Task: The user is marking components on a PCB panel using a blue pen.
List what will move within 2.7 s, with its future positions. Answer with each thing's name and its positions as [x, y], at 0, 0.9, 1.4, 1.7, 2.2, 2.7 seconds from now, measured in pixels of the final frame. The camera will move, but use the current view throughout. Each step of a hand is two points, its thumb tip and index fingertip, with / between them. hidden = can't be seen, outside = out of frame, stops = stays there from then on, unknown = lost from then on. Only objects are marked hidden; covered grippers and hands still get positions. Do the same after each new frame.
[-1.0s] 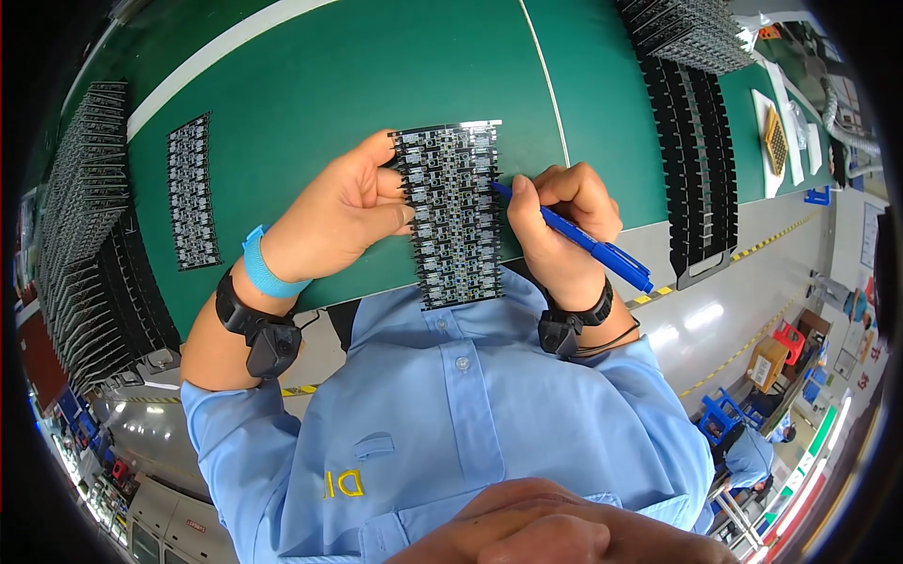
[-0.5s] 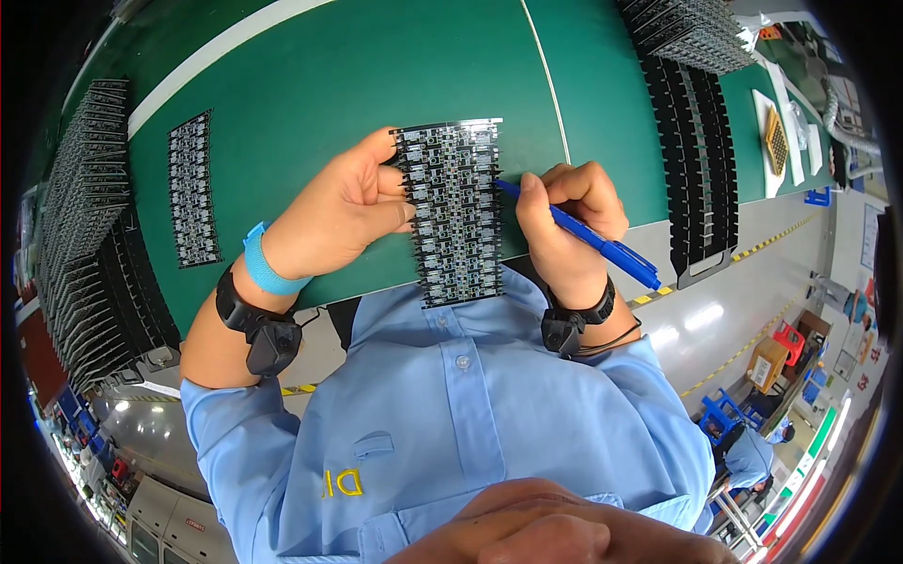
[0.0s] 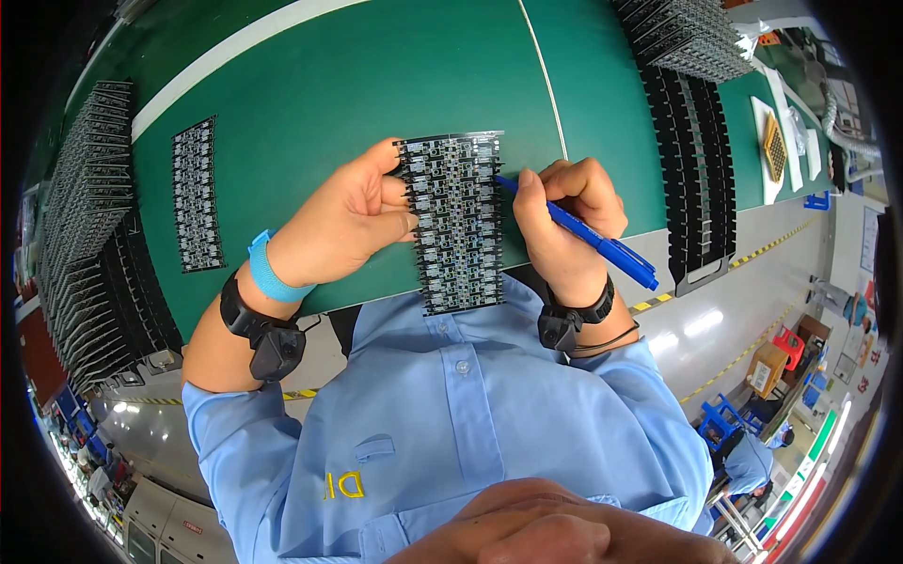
black PCB panel: [457, 223] [456, 224] [457, 224] [456, 224] [456, 226] [454, 203]
blue pen: [581, 231] [584, 230] [579, 218] [575, 217] [576, 216] [600, 245]
left hand: [409, 223]/[449, 146] [414, 223]/[448, 149] [414, 223]/[447, 148] [417, 223]/[448, 148] [419, 223]/[450, 148] [409, 202]/[436, 128]
right hand: [519, 171]/[549, 197] [520, 170]/[549, 194] [516, 161]/[547, 181] [512, 161]/[542, 180] [515, 162]/[546, 183] [540, 199]/[567, 195]

